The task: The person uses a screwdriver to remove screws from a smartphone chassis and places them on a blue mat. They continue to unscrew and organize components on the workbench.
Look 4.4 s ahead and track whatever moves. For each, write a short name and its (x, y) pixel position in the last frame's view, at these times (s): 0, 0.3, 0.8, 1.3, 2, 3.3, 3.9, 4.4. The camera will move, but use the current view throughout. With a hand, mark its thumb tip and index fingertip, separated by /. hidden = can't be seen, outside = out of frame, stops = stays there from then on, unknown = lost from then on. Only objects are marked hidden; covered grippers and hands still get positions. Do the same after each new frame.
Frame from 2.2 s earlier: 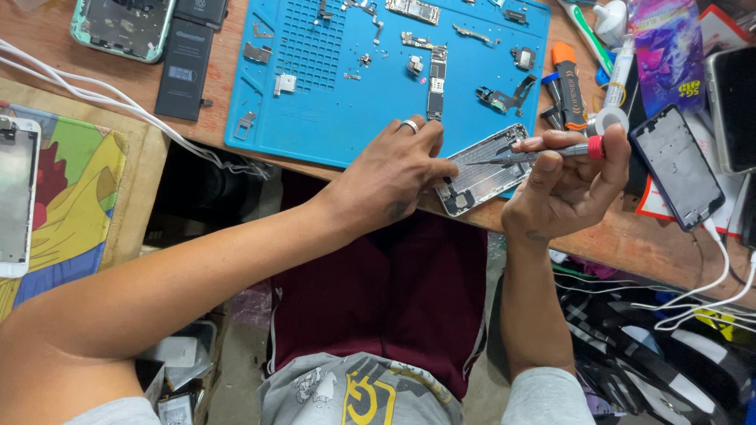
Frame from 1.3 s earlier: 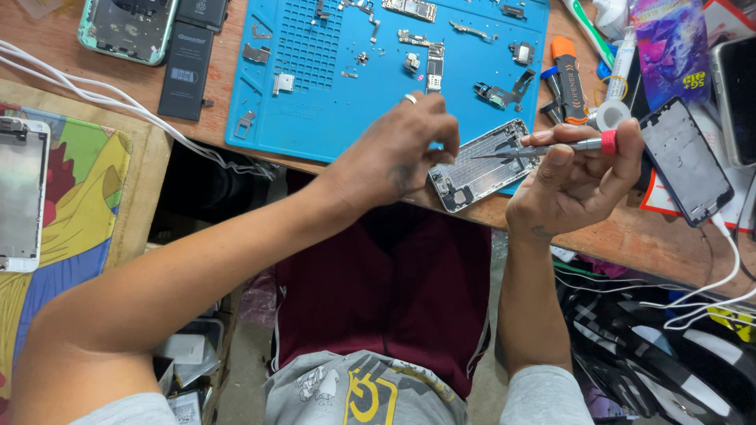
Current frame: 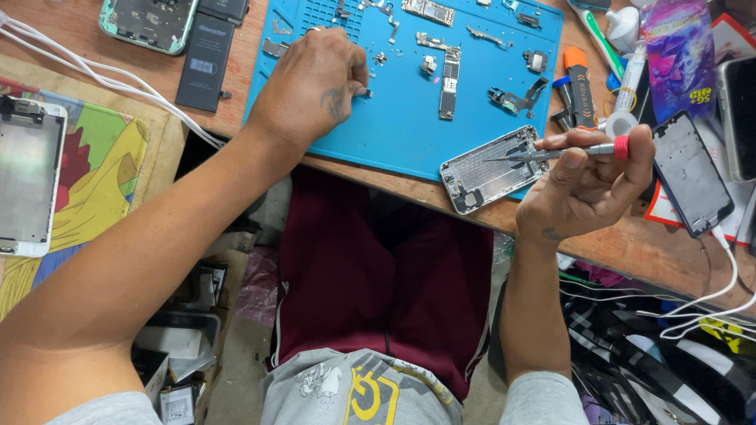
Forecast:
silver screwdriver with red cap: (562, 152) (562, 152) (566, 151) (556, 147) (525, 165) (515, 174) stops
left hand: (362, 80)/(358, 87) (363, 82)/(357, 89) (375, 56)/(368, 59) (451, 200)/(469, 164) (454, 205)/(458, 172) stops
right hand: (576, 155)/(645, 133) (576, 154)/(645, 131) (579, 152)/(650, 129) (544, 154)/(596, 127) (520, 171)/(566, 141) (510, 187)/(558, 157) (511, 180)/(571, 153) (514, 181)/(578, 153)

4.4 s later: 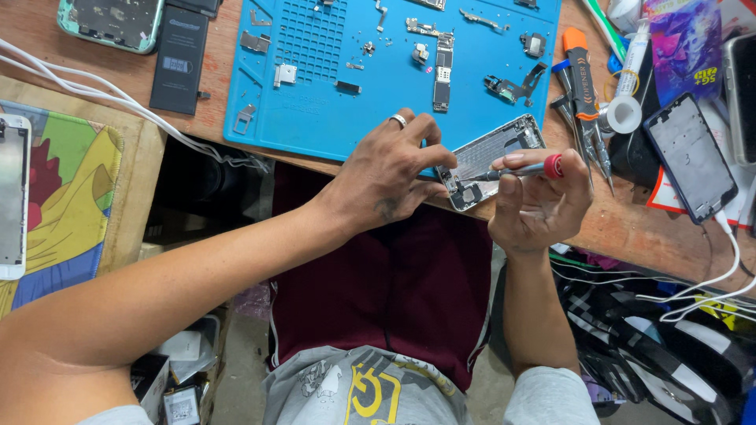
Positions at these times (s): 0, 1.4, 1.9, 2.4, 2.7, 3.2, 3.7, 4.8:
silver screwdriver with red cap: (515, 171) (537, 168) (537, 168) (541, 165) (550, 168) (542, 183) (528, 184) (517, 185)
left hand: (445, 199)/(450, 169) (367, 80)/(366, 93) (357, 93)/(374, 94) (349, 84)/(377, 79) (390, 94)/(397, 96) (450, 205)/(464, 175) (452, 206)/(458, 180) (452, 208)/(457, 178)
right hand: (508, 178)/(575, 151) (532, 175)/(617, 156) (533, 175)/(619, 156) (536, 171)/(623, 154) (545, 172)/(631, 159) (531, 189)/(605, 172) (522, 186)/(588, 172) (502, 202)/(567, 178)

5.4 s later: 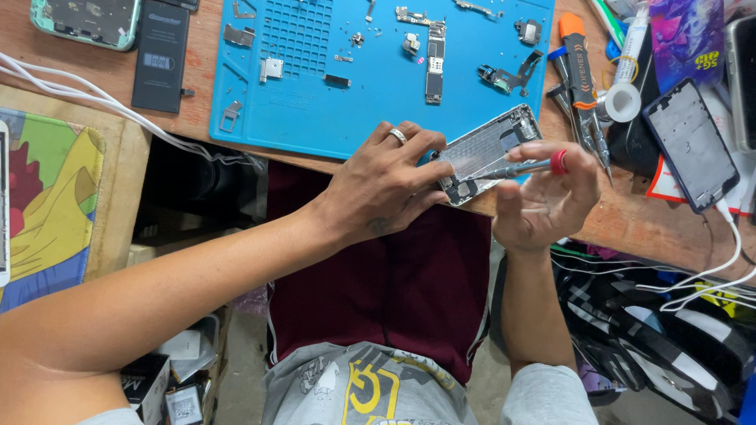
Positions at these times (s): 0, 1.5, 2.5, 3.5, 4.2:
silver screwdriver with red cap: (515, 169) (513, 178) (528, 174) (550, 168) (555, 166)
left hand: (444, 201)/(450, 170) (443, 202)/(447, 173) (444, 202)/(450, 171) (470, 185)/(465, 183) (383, 83)/(378, 81)
right hand: (508, 185)/(584, 151) (504, 190)/(574, 166) (530, 180)/(608, 156) (553, 173)/(637, 153) (561, 168)/(643, 150)

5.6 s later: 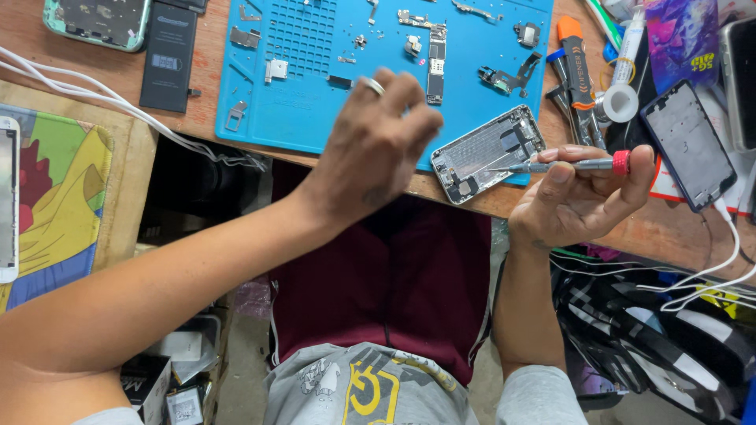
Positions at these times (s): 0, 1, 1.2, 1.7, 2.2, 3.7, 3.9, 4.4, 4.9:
silver screwdriver with red cap: (562, 165) (544, 189) (542, 189) (540, 190) (530, 195) (520, 193) (525, 191) stops
left hand: (428, 131)/(426, 129) (453, 203)/(458, 182) (452, 203)/(457, 182) (450, 207)/(477, 187) (445, 207)/(468, 181) stops
right hand: (565, 164)/(648, 151) (543, 191)/(616, 181) (539, 192)/(613, 182) (540, 193)/(614, 183) (508, 195)/(591, 197) (493, 203)/(568, 185) (512, 190)/(571, 170) (521, 198)/(591, 181) (525, 196)/(596, 180)

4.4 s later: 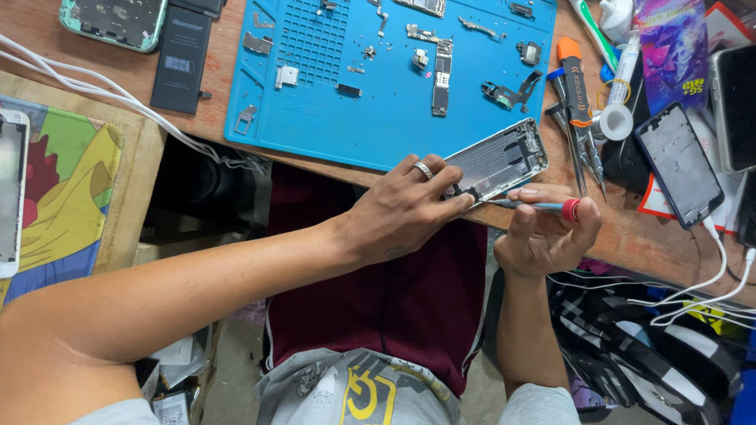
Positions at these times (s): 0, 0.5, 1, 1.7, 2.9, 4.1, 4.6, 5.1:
silver screwdriver with red cap: (530, 205) (532, 206) (532, 205) (530, 209) (551, 205) (542, 202) (555, 198) (557, 198)
left hand: (447, 212)/(468, 196) (446, 213)/(469, 195) (445, 213)/(468, 195) (445, 213)/(468, 195) (461, 223)/(470, 199) (463, 204)/(458, 196) (460, 189)/(458, 183) (400, 80)/(395, 82)
right hand: (523, 210)/(592, 196) (527, 208)/(597, 195) (528, 212)/(593, 201) (513, 213)/(593, 217) (545, 207)/(633, 209) (531, 205)/(617, 200) (548, 200)/(637, 197) (549, 197)/(635, 198)

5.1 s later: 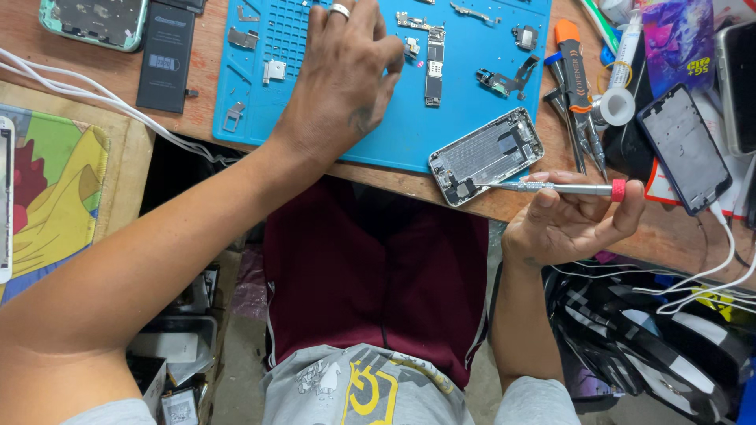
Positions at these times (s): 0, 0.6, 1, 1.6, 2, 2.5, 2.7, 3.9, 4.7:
silver screwdriver with red cap: (558, 188) (555, 186) (555, 187) (557, 188) (558, 186) (532, 196) (528, 197) (480, 223) (495, 228)
left hand: (392, 71)/(387, 72) (382, 77)/(391, 86) (366, 79)/(382, 85) (367, 72)/(377, 86) (441, 159)/(441, 142) (447, 199)/(450, 170) stops
right hand: (548, 187)/(638, 186) (546, 188)/(637, 187) (547, 188)/(637, 187) (549, 187)/(636, 186) (551, 187)/(643, 185) (520, 202)/(602, 182) (512, 203)/(591, 184) (480, 227)/(506, 224) (483, 240)/(537, 244)

